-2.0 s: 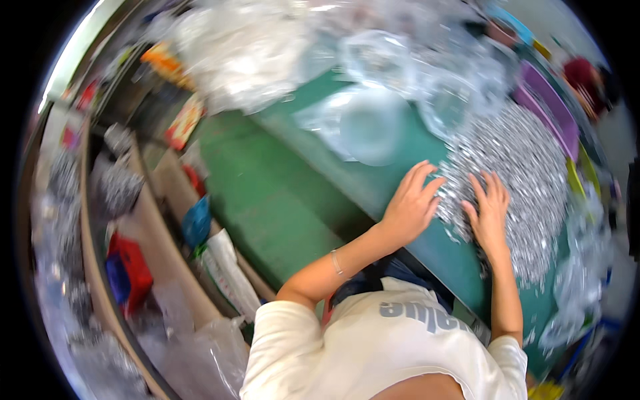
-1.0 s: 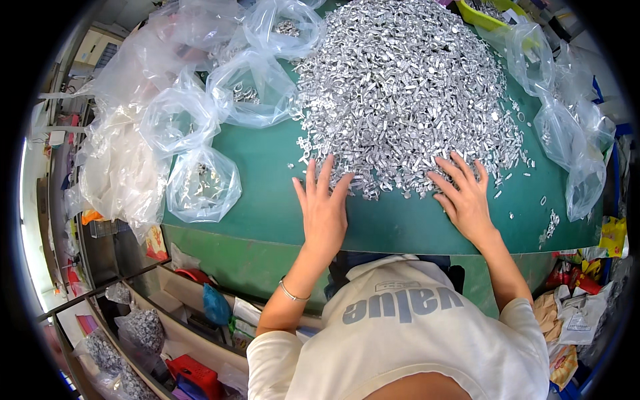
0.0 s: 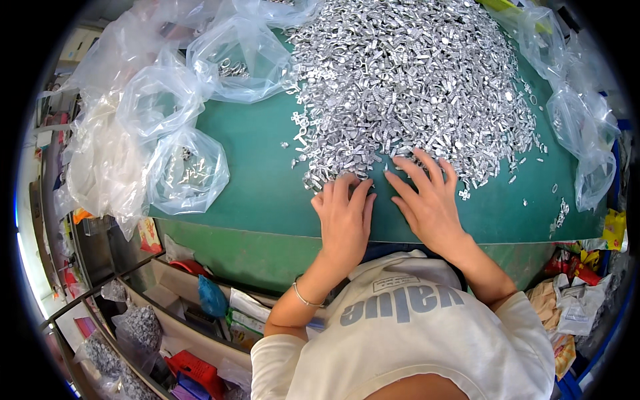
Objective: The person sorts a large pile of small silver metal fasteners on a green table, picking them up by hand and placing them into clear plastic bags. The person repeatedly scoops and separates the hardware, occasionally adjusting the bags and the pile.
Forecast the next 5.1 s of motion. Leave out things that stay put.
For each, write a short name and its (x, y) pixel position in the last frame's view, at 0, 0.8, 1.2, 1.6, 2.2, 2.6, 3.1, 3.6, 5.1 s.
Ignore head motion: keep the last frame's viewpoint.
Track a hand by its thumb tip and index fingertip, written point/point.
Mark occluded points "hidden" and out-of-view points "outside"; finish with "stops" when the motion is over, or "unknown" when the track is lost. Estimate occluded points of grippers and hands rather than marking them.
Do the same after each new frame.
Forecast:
small bunch of curved silver fasteners: hidden (380, 201) (384, 203) (386, 207) (386, 207) (390, 208) (395, 210) (383, 202) (277, 193)
left hand: (370, 199)/(370, 182) (353, 204)/(349, 186) (371, 213)/(374, 198) (370, 219)/(374, 202) (375, 207)/(372, 185) (389, 198)/(390, 186) (380, 212)/(385, 207) (373, 204)/(376, 199) (366, 201)/(379, 184)
right hand: (400, 202)/(392, 179) (389, 202)/(378, 184) (398, 211)/(389, 190) (400, 192)/(386, 177) (419, 187)/(392, 169) (409, 184)/(397, 174) (404, 207)/(404, 203) (415, 176)/(417, 170) (517, 204)/(523, 199)

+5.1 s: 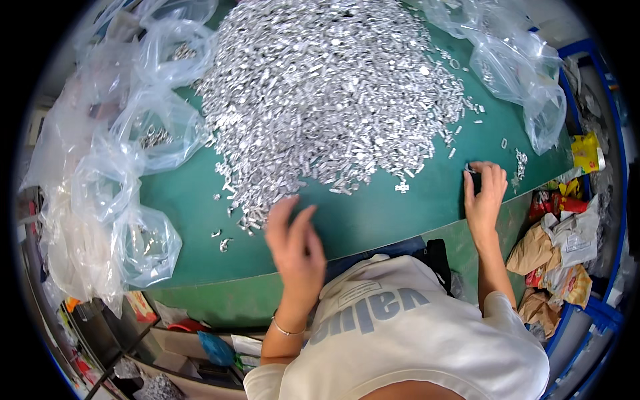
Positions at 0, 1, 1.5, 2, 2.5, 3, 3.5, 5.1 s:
left hand: (306, 226)/(311, 207) (380, 199)/(380, 187) (372, 194)/(374, 183) (367, 205)/(371, 192) (381, 220)/(385, 199) (387, 223)/(390, 207) (252, 248)/(242, 239) (376, 224)/(381, 201)
right hand: (466, 174)/(472, 167) (405, 186)/(407, 177) (398, 183)/(399, 176) (400, 198)/(400, 190) (419, 185)/(421, 177) (414, 192)/(416, 183) (409, 180)/(410, 172) (399, 198)/(399, 187)

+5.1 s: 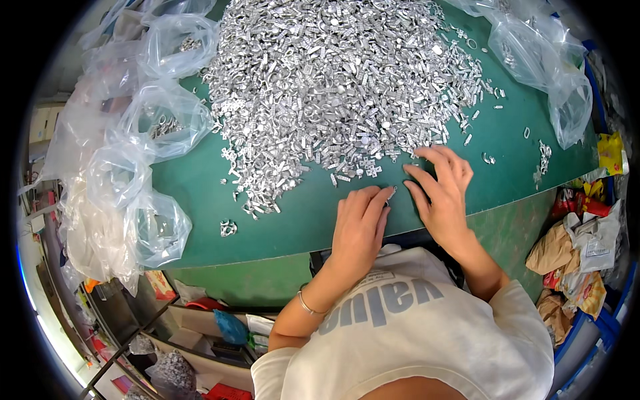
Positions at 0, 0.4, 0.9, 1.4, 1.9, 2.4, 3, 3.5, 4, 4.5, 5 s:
left hand: (385, 213)/(390, 189) (351, 213)/(358, 190) (347, 222)/(351, 210) (243, 230)/(239, 224) (249, 224)/(232, 212) (245, 223)/(239, 218) (259, 223)/(259, 214) (407, 214)/(418, 195) (411, 209)/(425, 197) (427, 191)/(433, 180) (412, 190)/(417, 169)
right hand: (410, 186)/(410, 174) (388, 220)/(376, 213) (394, 218)/(393, 211) (487, 166)/(494, 161) (491, 166)/(493, 152) (491, 163)/(491, 153) (459, 134)/(470, 127) (444, 167)/(452, 160) (457, 156)/(462, 153) (460, 177)/(463, 170) (458, 116)/(458, 107)

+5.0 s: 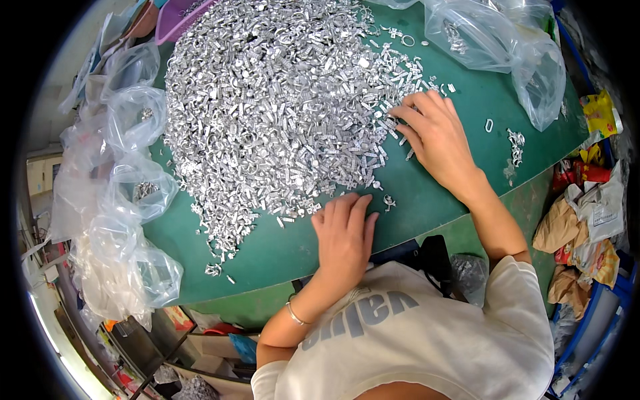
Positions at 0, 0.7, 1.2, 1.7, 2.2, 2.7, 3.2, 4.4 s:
tiny clump of silver fasteners: (389, 202) (389, 202) (389, 202) (389, 202) (389, 202) (389, 202) (383, 213) (447, 172)
left hand: (364, 214)/(362, 194) (329, 205)/(332, 192) (361, 138)/(367, 122) (368, 149)/(368, 143) (368, 192)/(372, 183) (344, 207)/(349, 197) (334, 208)/(334, 194) (361, 246)/(371, 226)
right hand: (402, 127)/(399, 118) (414, 125)/(411, 116) (408, 121)/(401, 112) (403, 128)/(400, 121) (394, 126)/(391, 122) (405, 186)/(406, 179) (389, 224)/(381, 204) (447, 179)/(451, 165)

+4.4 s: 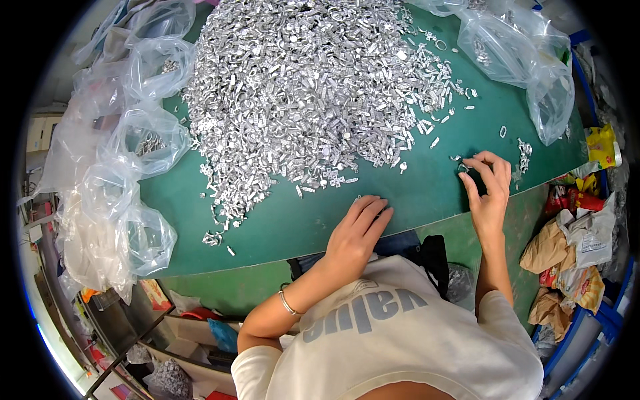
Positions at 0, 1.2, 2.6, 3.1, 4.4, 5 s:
left hand: (374, 229)/(388, 209) (362, 236)/(369, 212) (245, 245)/(210, 233) (236, 247)/(222, 242) (269, 217)/(259, 211) (288, 215)/(263, 178)
right hand: (461, 175)/(467, 162) (412, 193)/(410, 188) (254, 226)/(236, 218) (240, 229)/(231, 224) (275, 192)/(261, 185) (299, 182)/(278, 165)

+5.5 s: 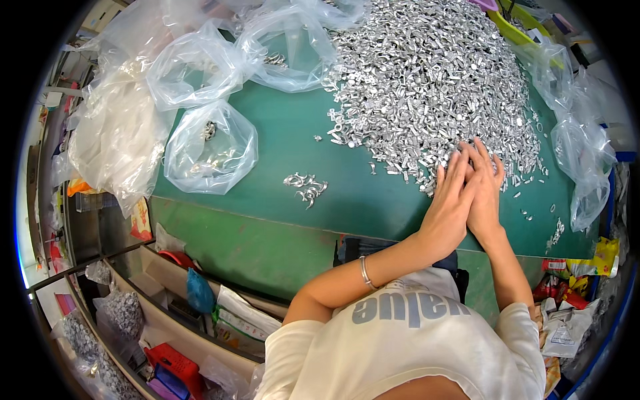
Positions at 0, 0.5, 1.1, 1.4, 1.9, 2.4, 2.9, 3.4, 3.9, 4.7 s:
left hand: (460, 203)/(477, 170) (391, 196)/(397, 164) (464, 218)/(485, 195) (418, 198)/(422, 184) (434, 188)/(438, 177) (445, 189)/(455, 169) (445, 209)/(451, 196) (439, 218)/(447, 211) (444, 223)/(458, 217) (440, 221)/(452, 216)
right hand: (457, 177)/(454, 156) (423, 202)/(422, 175) (486, 177)/(489, 164) (461, 181)/(466, 165) (485, 179)/(487, 166) (473, 177)/(476, 173) (459, 208)/(459, 202) (484, 201)/(485, 190) (514, 191)/(521, 182) (518, 186)/(522, 183)

